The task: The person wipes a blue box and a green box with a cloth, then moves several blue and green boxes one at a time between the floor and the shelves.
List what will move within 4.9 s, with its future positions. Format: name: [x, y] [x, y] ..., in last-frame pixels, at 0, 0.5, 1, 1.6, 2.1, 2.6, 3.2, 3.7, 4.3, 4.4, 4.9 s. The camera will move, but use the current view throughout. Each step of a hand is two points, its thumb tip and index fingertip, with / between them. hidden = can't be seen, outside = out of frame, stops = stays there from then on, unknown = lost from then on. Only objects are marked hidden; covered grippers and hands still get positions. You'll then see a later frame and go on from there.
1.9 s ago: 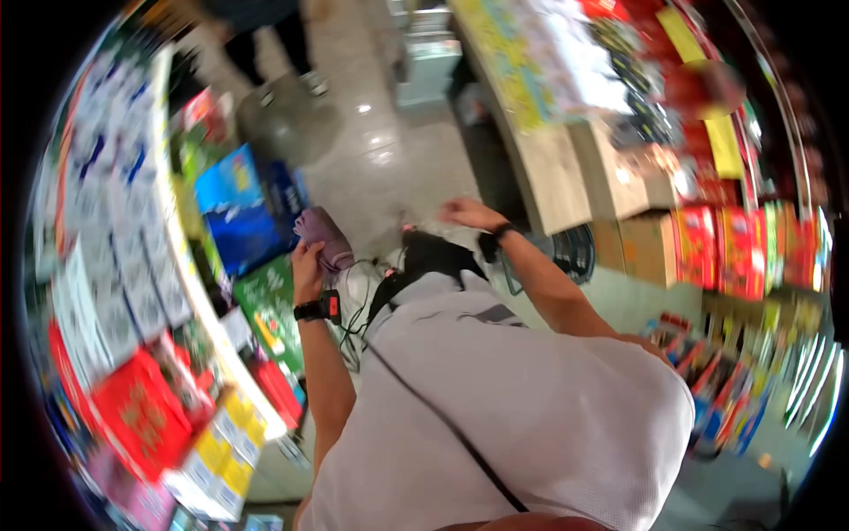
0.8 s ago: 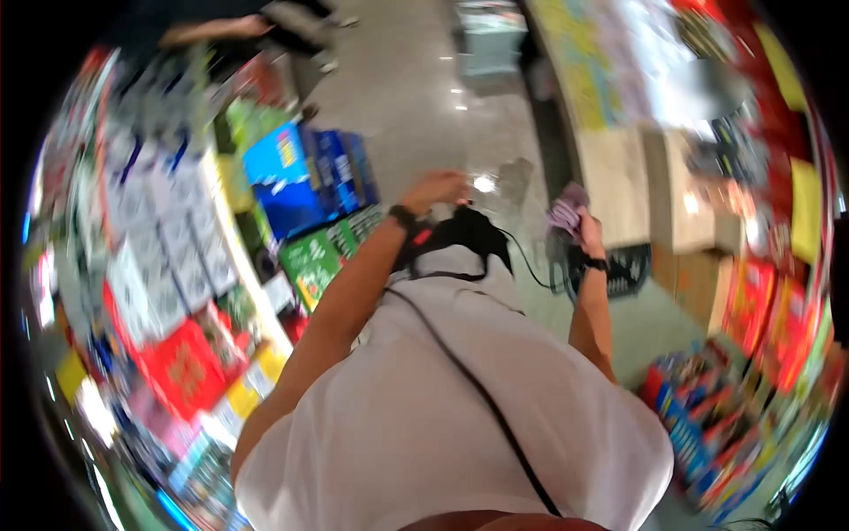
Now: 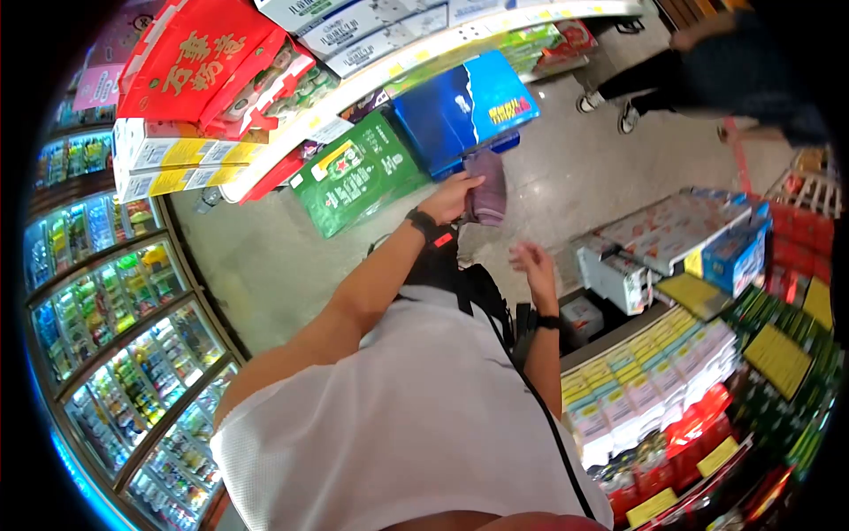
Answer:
purple cloth: [486, 187] [402, 117] [421, 92] [505, 61] [459, 128] [422, 92] [482, 138] [493, 125] [510, 76] [519, 99] [467, 169]
left hand: [484, 173]/[490, 171] [394, 104]/[391, 104] [427, 92]/[416, 92] [510, 65]/[505, 62] [459, 136]/[455, 121] [415, 100]/[416, 88] [470, 149]/[472, 132] [494, 134]/[498, 119] [513, 83]/[516, 72] [523, 109]/[525, 96] [467, 171]/[464, 166]
right hand: [519, 245]/[518, 240] [526, 121]/[541, 120] [517, 89]/[524, 90] [525, 91]/[525, 92] [529, 88]/[525, 94] [527, 88]/[526, 99] [527, 89]/[528, 99] [532, 89]/[524, 98] [559, 129]/[545, 140] [564, 132]/[550, 143] [547, 104]/[540, 111]

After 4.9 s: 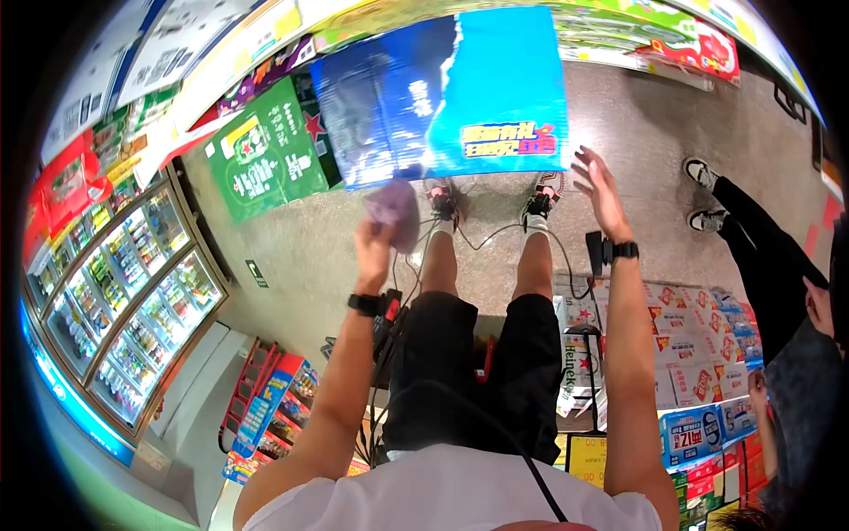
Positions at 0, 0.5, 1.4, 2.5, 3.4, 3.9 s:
purple cloth: [394, 214] [362, 197] [290, 218] [322, 52] [272, 194] [310, 229]
blue beer box: [442, 98] [435, 101] [394, 142] [432, 76] [393, 116] [402, 140]
left hand: [391, 219]/[393, 206] [355, 201]/[355, 185] [280, 226]/[278, 200] [334, 79]/[327, 74] [256, 198]/[260, 178] [300, 233]/[305, 214]
right hand: [596, 158]/[583, 149] [559, 120]/[547, 119] [602, 122]/[568, 136] [560, 24]/[584, 53] [604, 84]/[591, 107] [625, 187]/[601, 161]

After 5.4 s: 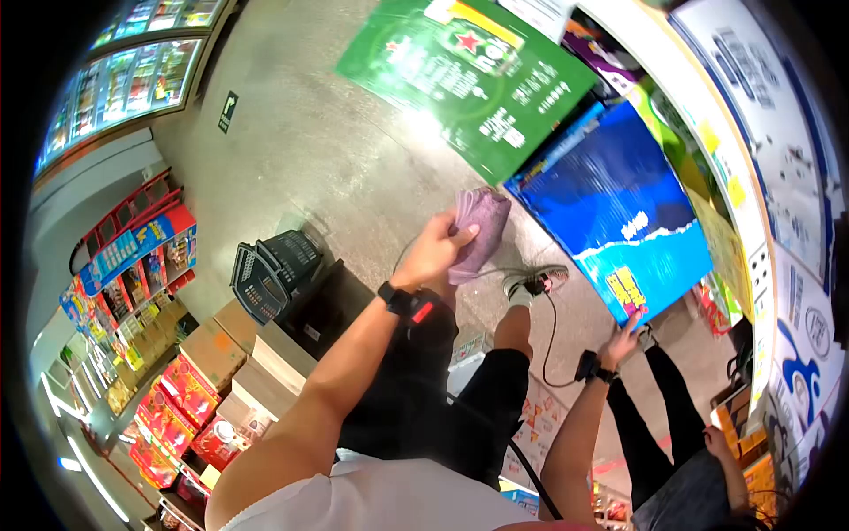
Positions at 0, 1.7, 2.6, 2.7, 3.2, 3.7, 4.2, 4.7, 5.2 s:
purple cloth: [479, 234] [466, 106] [456, 198] [429, 185] [417, 110] [465, 216] [290, 334] [293, 386] [293, 386]
left hand: [469, 220]/[470, 215] [414, 107]/[413, 111] [431, 182]/[448, 169] [395, 172]/[399, 171] [372, 111]/[363, 108] [420, 233]/[422, 228] [266, 394]/[271, 376] [356, 323]/[371, 318] [402, 243]/[410, 241]
right hand: [636, 311]/[640, 307] [580, 108]/[579, 89] [579, 99]/[579, 83] [575, 99]/[577, 83] [559, 100]/[566, 82] [563, 102]/[572, 89] [530, 239]/[542, 228] [635, 327]/[624, 346] [580, 392]/[572, 386]

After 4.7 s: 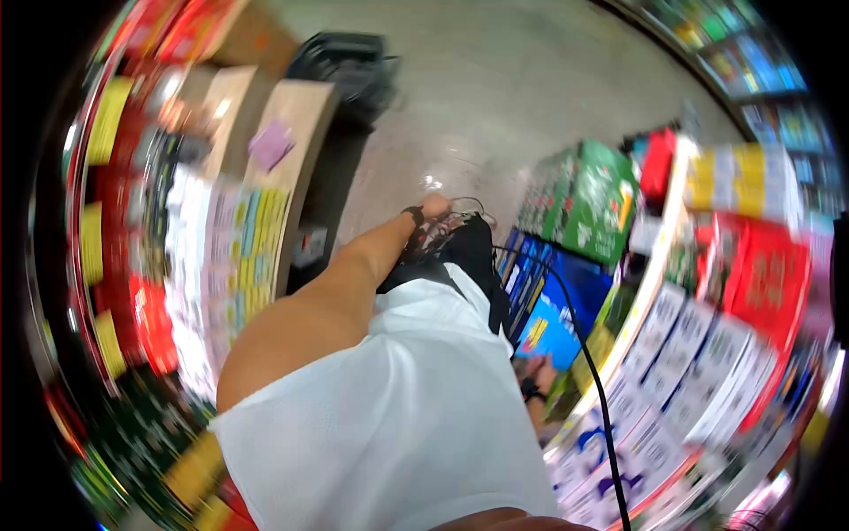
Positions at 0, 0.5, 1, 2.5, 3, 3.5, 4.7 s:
blue beer box: [562, 312] [562, 312] [564, 311] [456, 167] [380, 150] [369, 214] [420, 319]
left hand: [448, 196]/[449, 204] [535, 216]/[527, 216] [587, 284]/[585, 266] [387, 132]/[395, 141] [336, 185]/[350, 187] [343, 254]/[356, 253] [364, 256]/[366, 265]
right hand: [551, 348]/[537, 353] [480, 361]/[470, 356] [533, 370]/[521, 356] [516, 157]/[510, 163] [393, 98]/[396, 110] [367, 167]/[376, 177] [359, 209]/[373, 204]

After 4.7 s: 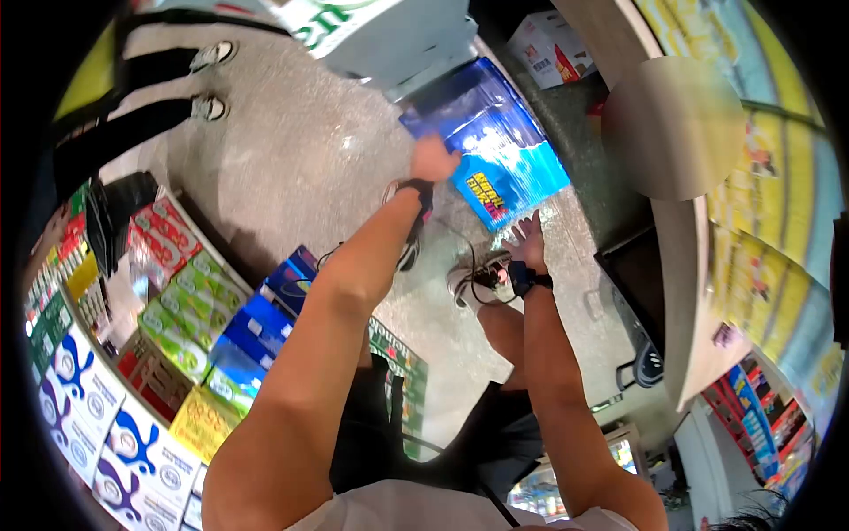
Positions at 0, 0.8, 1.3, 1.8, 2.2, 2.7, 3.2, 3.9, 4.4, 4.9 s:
blue beer box: [249, 348] [249, 348] [269, 365] [274, 366] [273, 366] [279, 361] [284, 355] [285, 347] [280, 348] [278, 350]
left hand: [455, 149]/[438, 137] [302, 412]/[303, 411] [296, 408]/[311, 413] [300, 405]/[305, 397] [298, 409]/[309, 397] [292, 408]/[292, 405] [259, 383]/[259, 382] [287, 370]/[304, 361] [277, 378]/[299, 370] [242, 371]/[241, 370]
right hand: [538, 210]/[527, 213] [368, 313]/[387, 304] [226, 359]/[219, 330] [226, 360]/[226, 338] [231, 353]/[227, 327] [247, 345]/[266, 310] [274, 362]/[286, 349] [234, 355]/[245, 326] [233, 316]/[249, 291] [238, 298]/[263, 294]

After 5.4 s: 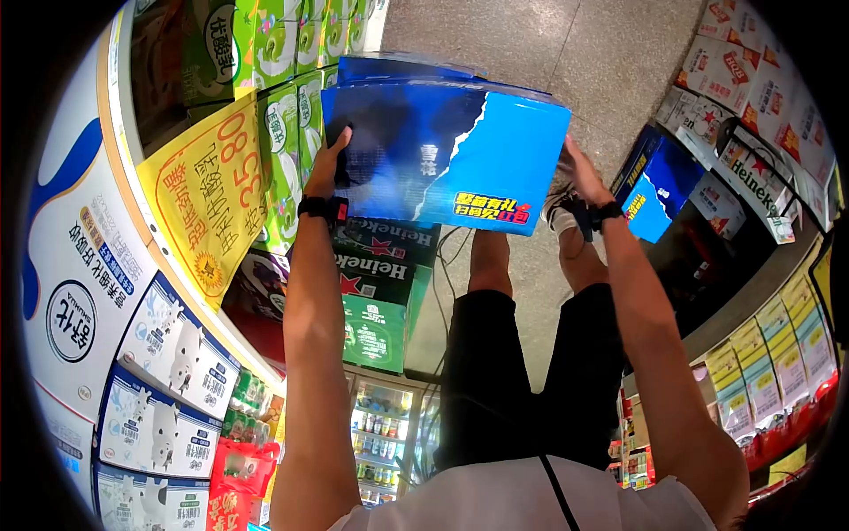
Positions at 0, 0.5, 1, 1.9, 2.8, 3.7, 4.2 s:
blue beer box: [444, 157] [461, 157] [605, 211] [686, 233] [677, 210] stops
left hand: [346, 127]/[349, 127] [344, 126]/[366, 129] [539, 130]/[529, 136] [715, 205]/[703, 190] [679, 181]/[666, 174] [645, 209]/[630, 196] [466, 167]/[471, 163]
right hand: [561, 137]/[556, 139] [553, 149]/[544, 140] [645, 239]/[629, 225] [670, 272]/[661, 256] [655, 247]/[646, 237] [641, 235]/[637, 255] [580, 169]/[588, 164]

